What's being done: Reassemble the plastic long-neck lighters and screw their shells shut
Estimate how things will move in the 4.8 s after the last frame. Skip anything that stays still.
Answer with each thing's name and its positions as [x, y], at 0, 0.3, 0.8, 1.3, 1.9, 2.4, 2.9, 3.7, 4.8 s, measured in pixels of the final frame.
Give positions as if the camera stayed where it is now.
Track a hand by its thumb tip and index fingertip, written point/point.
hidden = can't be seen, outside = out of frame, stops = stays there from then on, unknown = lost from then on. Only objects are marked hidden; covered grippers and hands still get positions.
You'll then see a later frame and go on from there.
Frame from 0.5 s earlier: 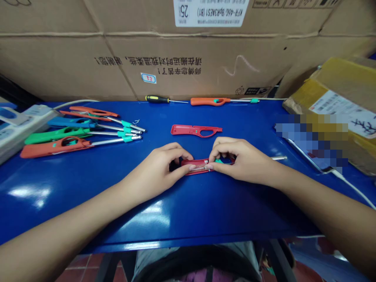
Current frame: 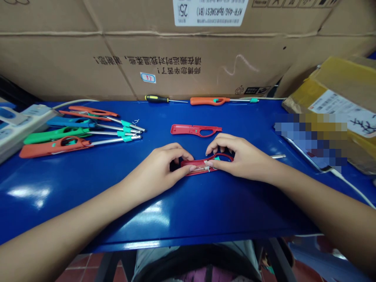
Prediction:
left hand: [195, 166]/[194, 163] [194, 167]/[195, 162] [198, 177]/[207, 168] [195, 170]/[200, 165] [195, 170]/[199, 167] [194, 169]/[198, 166] [194, 170]/[198, 167] [193, 171]/[197, 168] [192, 165]/[196, 164]
right hand: [209, 161]/[209, 157] [211, 161]/[209, 156] [213, 159]/[211, 151] [226, 158]/[228, 154] [224, 161]/[225, 154] [220, 159]/[221, 154] [215, 160]/[218, 156] [216, 164]/[218, 159] [234, 160]/[243, 158]

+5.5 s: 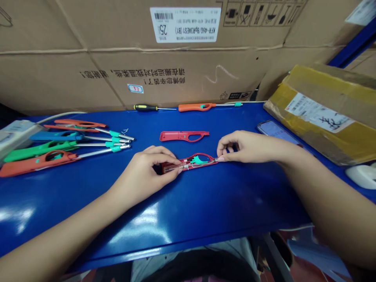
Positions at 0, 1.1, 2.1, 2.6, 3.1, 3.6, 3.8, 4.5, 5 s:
red plastic half-shell cover: [184, 136] [184, 136] [183, 138] [186, 146] [187, 150] [187, 157] [187, 159] stops
left hand: [182, 169]/[183, 165] [182, 163]/[185, 158] [167, 147]/[169, 134] [169, 152]/[171, 143] [173, 159]/[180, 149] [177, 166]/[183, 153] [177, 169]/[183, 158] [177, 172]/[183, 161] [179, 172]/[185, 162]
right hand: [218, 161]/[221, 161] [222, 160]/[225, 159] [197, 159]/[191, 149] [205, 144]/[201, 144] [209, 147]/[206, 149] [208, 162]/[199, 149] [208, 161]/[198, 156] stops

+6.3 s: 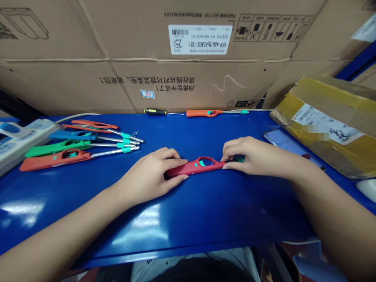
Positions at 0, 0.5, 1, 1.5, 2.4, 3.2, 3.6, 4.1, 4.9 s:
red long-neck lighter body with green trigger: [199, 166] [199, 166] [201, 162] [201, 160] [209, 159] [208, 163] [208, 162] [208, 154] [202, 147]
red plastic half-shell cover: [194, 166] [195, 166] [195, 161] [194, 160] [198, 161] [195, 162] [197, 164] [197, 154] [194, 148]
left hand: [186, 176]/[189, 166] [187, 176]/[190, 163] [188, 171]/[189, 162] [188, 169]/[186, 165] [190, 171]/[193, 162] [188, 150]/[193, 155] [190, 174]/[194, 158] [182, 164]/[186, 152] [179, 146]/[180, 144]
right hand: [224, 167]/[224, 168] [225, 166]/[228, 169] [221, 160]/[225, 160] [220, 162]/[216, 158] [209, 165]/[207, 158] [202, 173]/[194, 153] [206, 169]/[199, 159] [216, 157]/[208, 147] [220, 152]/[218, 149]

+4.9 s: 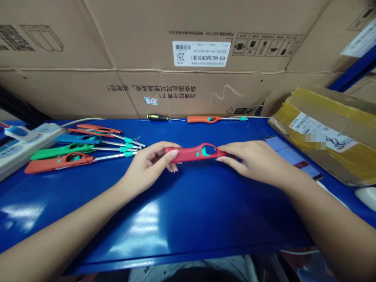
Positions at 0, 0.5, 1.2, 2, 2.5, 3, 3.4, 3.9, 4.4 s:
red long-neck lighter body with green trigger: [203, 153] [206, 158] [208, 165] [211, 168] [202, 165] stops
red plastic half-shell cover: [194, 154] [198, 158] [199, 166] [203, 171] [194, 166] stops
left hand: [180, 152]/[181, 149] [184, 154]/[190, 154] [188, 174]/[191, 164] [190, 175]/[193, 165] [181, 169]/[185, 157] [142, 134]/[140, 131] [143, 131]/[141, 128] [177, 153]/[174, 152] [171, 157]/[170, 150]
right hand: [220, 158]/[218, 155] [215, 161]/[207, 147] [211, 168]/[207, 165] [215, 164]/[209, 162] [201, 171]/[198, 162] [201, 171]/[197, 162] [201, 172]/[197, 163] [202, 150]/[199, 145] [165, 125]/[167, 118]

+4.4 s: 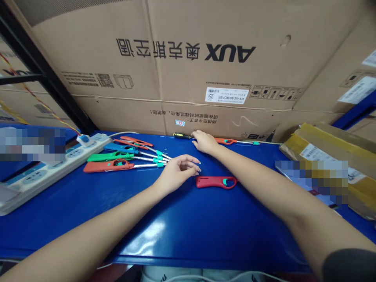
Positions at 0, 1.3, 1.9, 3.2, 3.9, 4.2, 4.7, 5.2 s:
red long-neck lighter body with green trigger: [222, 183] [222, 183] [222, 183] [222, 183] [223, 182] [232, 189] stops
red plastic half-shell cover: [216, 183] [216, 183] [216, 183] [216, 183] [217, 183] [226, 192] stops
black and yellow screwdriver: [187, 136] [245, 164] [249, 172] [246, 170] [252, 155] [246, 161] [237, 168] [236, 170]
tiny metal screw: hidden [216, 188] [215, 192] [216, 184] [218, 174] [218, 186] [216, 191] [215, 192]
left hand: [200, 170]/[198, 164] [211, 189]/[219, 186] [212, 194]/[223, 181] [209, 190]/[217, 179] [205, 190]/[206, 176] [217, 207]/[215, 191] [221, 210]/[215, 194] [221, 209]/[216, 193]
right hand: [189, 142]/[190, 137] [256, 147]/[248, 155] [261, 165]/[254, 165] [252, 170]/[248, 165] [258, 145]/[250, 144] [251, 155]/[244, 149] [241, 169]/[234, 160] [238, 170]/[232, 161]

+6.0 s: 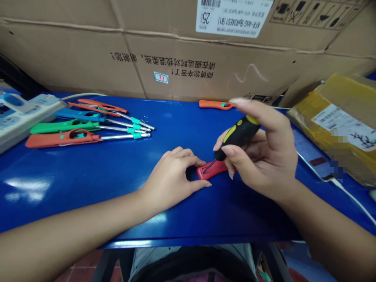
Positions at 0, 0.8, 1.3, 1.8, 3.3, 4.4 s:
red long-neck lighter body with green trigger: [222, 166] [226, 164] [226, 164] [227, 166] [227, 168] [209, 174]
red plastic half-shell cover: [217, 169] [220, 168] [220, 168] [220, 170] [221, 171] [207, 177]
black and yellow screwdriver: [233, 142] [237, 142] [234, 139] [235, 144] [234, 145] [230, 154]
right hand: [225, 155]/[251, 97] [235, 148]/[230, 109] [237, 141]/[232, 93] [225, 157]/[236, 98] [233, 154]/[224, 98] [221, 172]/[205, 130]

